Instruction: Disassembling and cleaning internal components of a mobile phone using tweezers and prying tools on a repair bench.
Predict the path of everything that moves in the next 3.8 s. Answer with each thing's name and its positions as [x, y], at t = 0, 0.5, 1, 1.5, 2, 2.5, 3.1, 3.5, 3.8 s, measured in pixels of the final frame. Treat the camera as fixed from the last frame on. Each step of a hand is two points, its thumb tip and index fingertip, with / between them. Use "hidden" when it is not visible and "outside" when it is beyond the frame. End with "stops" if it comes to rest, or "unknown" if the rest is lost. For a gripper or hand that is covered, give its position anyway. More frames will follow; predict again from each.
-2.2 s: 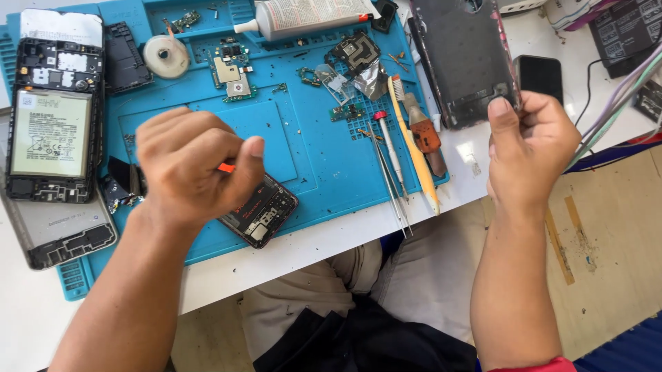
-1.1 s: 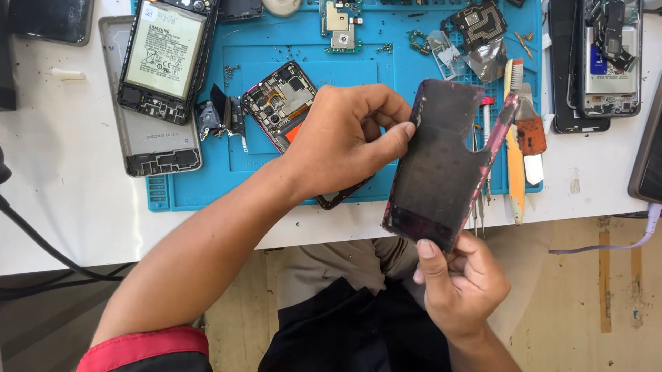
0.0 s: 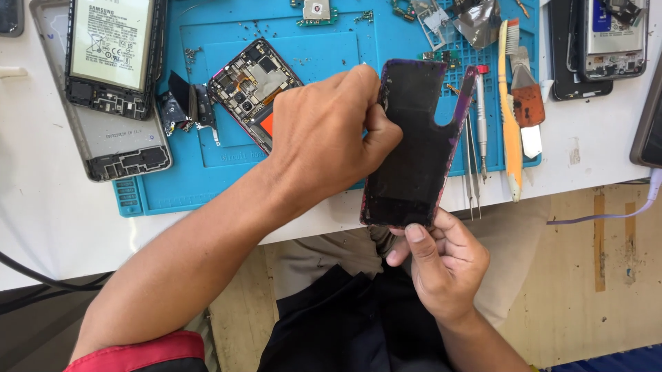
black and purple phone back cover: [414, 145] [390, 156] [379, 96] [396, 141] [401, 138] [356, 122] [353, 153] [352, 163] [352, 162]
metal tweezers: [471, 163] [471, 163] [467, 144] [470, 143] [587, 163] [569, 239] [491, 237] [483, 235] [482, 231]
left hand: [369, 112]/[354, 118] [403, 140]/[435, 115] [391, 94]/[405, 21] [397, 194]/[407, 143] [417, 220]/[430, 80] [351, 73]/[350, 73] [332, 112]/[276, 115] [349, 134]/[313, 144] [366, 127]/[356, 113]
right hand: [413, 228]/[410, 211] [439, 224]/[435, 191] [468, 186]/[483, 184] [482, 187]/[489, 184] [552, 237]/[535, 210] [483, 217]/[508, 213] [440, 203]/[458, 211] [440, 200]/[455, 210] [440, 196]/[454, 207]

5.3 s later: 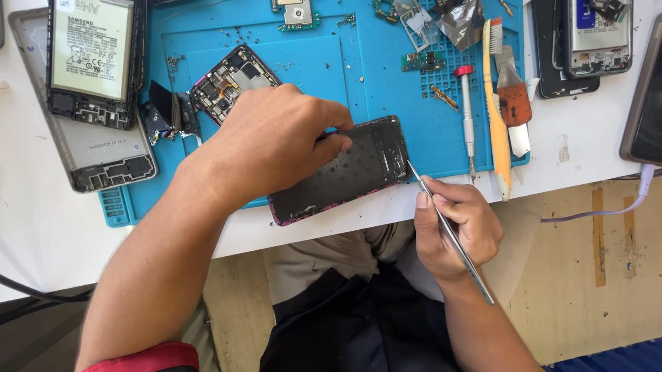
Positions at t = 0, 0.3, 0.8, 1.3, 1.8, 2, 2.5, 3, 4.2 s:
metal tweezers: [450, 231] [445, 233] [453, 232] [452, 235] [447, 234] [442, 232] [449, 232] [435, 220] [453, 214]
right hand: [425, 195]/[438, 207] [421, 190]/[434, 203] [429, 196]/[443, 207] [426, 195]/[439, 209] [422, 192]/[434, 206] [420, 189]/[432, 203] [424, 195]/[436, 206] [413, 183]/[429, 196] [419, 173]/[433, 188]

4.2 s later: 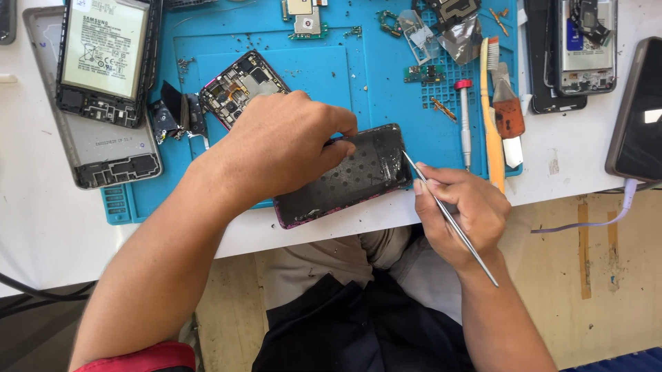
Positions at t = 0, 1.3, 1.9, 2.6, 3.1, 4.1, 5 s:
metal tweezers: [450, 219] [450, 223] [447, 222] [449, 219] [446, 221] [443, 212] [492, 260]
right hand: [418, 179]/[431, 194] [418, 186]/[435, 197] [418, 183]/[432, 196] [421, 182]/[434, 191] [418, 183]/[434, 197] [413, 173]/[426, 186] [477, 215]/[468, 193]

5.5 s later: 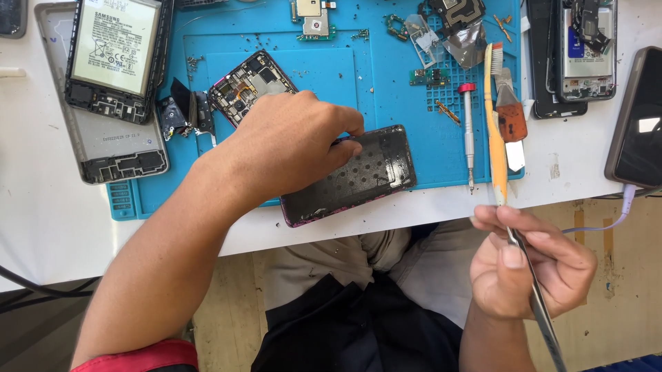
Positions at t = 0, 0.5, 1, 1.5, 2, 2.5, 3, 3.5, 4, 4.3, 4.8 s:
metal tweezers: [535, 298] [525, 314] [485, 307] [520, 299] [470, 225] [461, 221] [457, 220] [451, 215] [463, 222] [459, 223] [456, 223]
left hand: [353, 144]/[348, 136] [352, 144]/[348, 134] [353, 146]/[349, 134] [359, 157]/[358, 150] stops
right hand: [511, 249]/[535, 237] [481, 266]/[471, 246] [444, 275]/[407, 255] [475, 249]/[471, 239] [438, 192]/[449, 193] [429, 190]/[441, 198] [427, 189]/[437, 197] [421, 185]/[431, 193] [435, 189]/[446, 197] [431, 191]/[443, 199] [430, 185]/[438, 200]

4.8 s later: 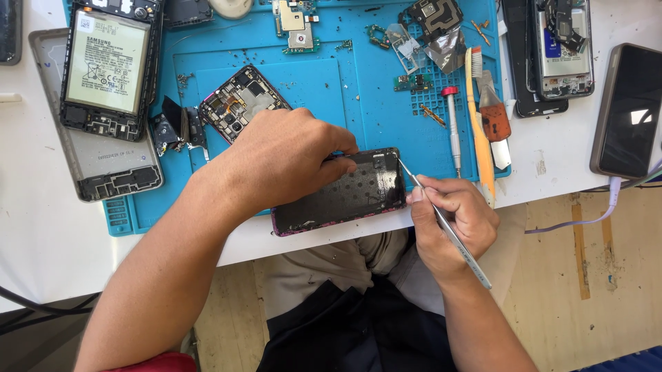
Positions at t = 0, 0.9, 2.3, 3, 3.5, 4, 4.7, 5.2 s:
black and purple phone back cover: [336, 192] [337, 193] [337, 196] [386, 190] [392, 162] [375, 128] [384, 133] [375, 130]
metal tweezers: [445, 224] [441, 227] [441, 227] [439, 230] [430, 227] [465, 238] [518, 253] [515, 271]
left hand: [348, 162]/[347, 157] [348, 162]/[345, 158] [351, 165]/[348, 156] [362, 270]/[414, 136] [411, 226]/[406, 72] [394, 146]/[374, 21] [392, 141]/[377, 24] [384, 140]/[369, 40]
right hand: [417, 188]/[426, 202] [417, 193]/[427, 203] [415, 195]/[425, 201] [414, 196]/[425, 202] [405, 198]/[420, 199] [444, 203]/[445, 196] [485, 223]/[460, 190] [482, 252]/[458, 221]

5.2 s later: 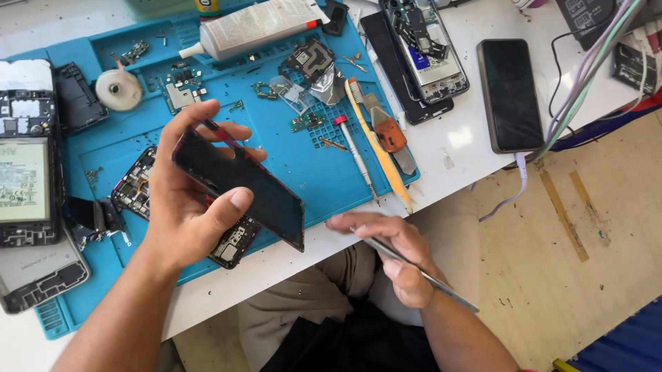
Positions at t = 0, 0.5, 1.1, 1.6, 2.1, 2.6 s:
black and purple phone back cover: [240, 183] [224, 182] [213, 182] [204, 177] [218, 176] hidden
metal tweezers: [416, 271] [399, 293] [378, 254] [333, 234] [349, 245] [358, 263]
left hand: [243, 192]/[215, 111] [218, 175]/[199, 109] [197, 173]/[193, 124] [187, 168]/[184, 116] [194, 156]/[184, 137] unknown
right hand: [385, 260]/[358, 238] [382, 292]/[341, 281] [341, 234]/[344, 227] [308, 222]/[310, 210] [323, 227]/[339, 231] [335, 248]/[353, 246]

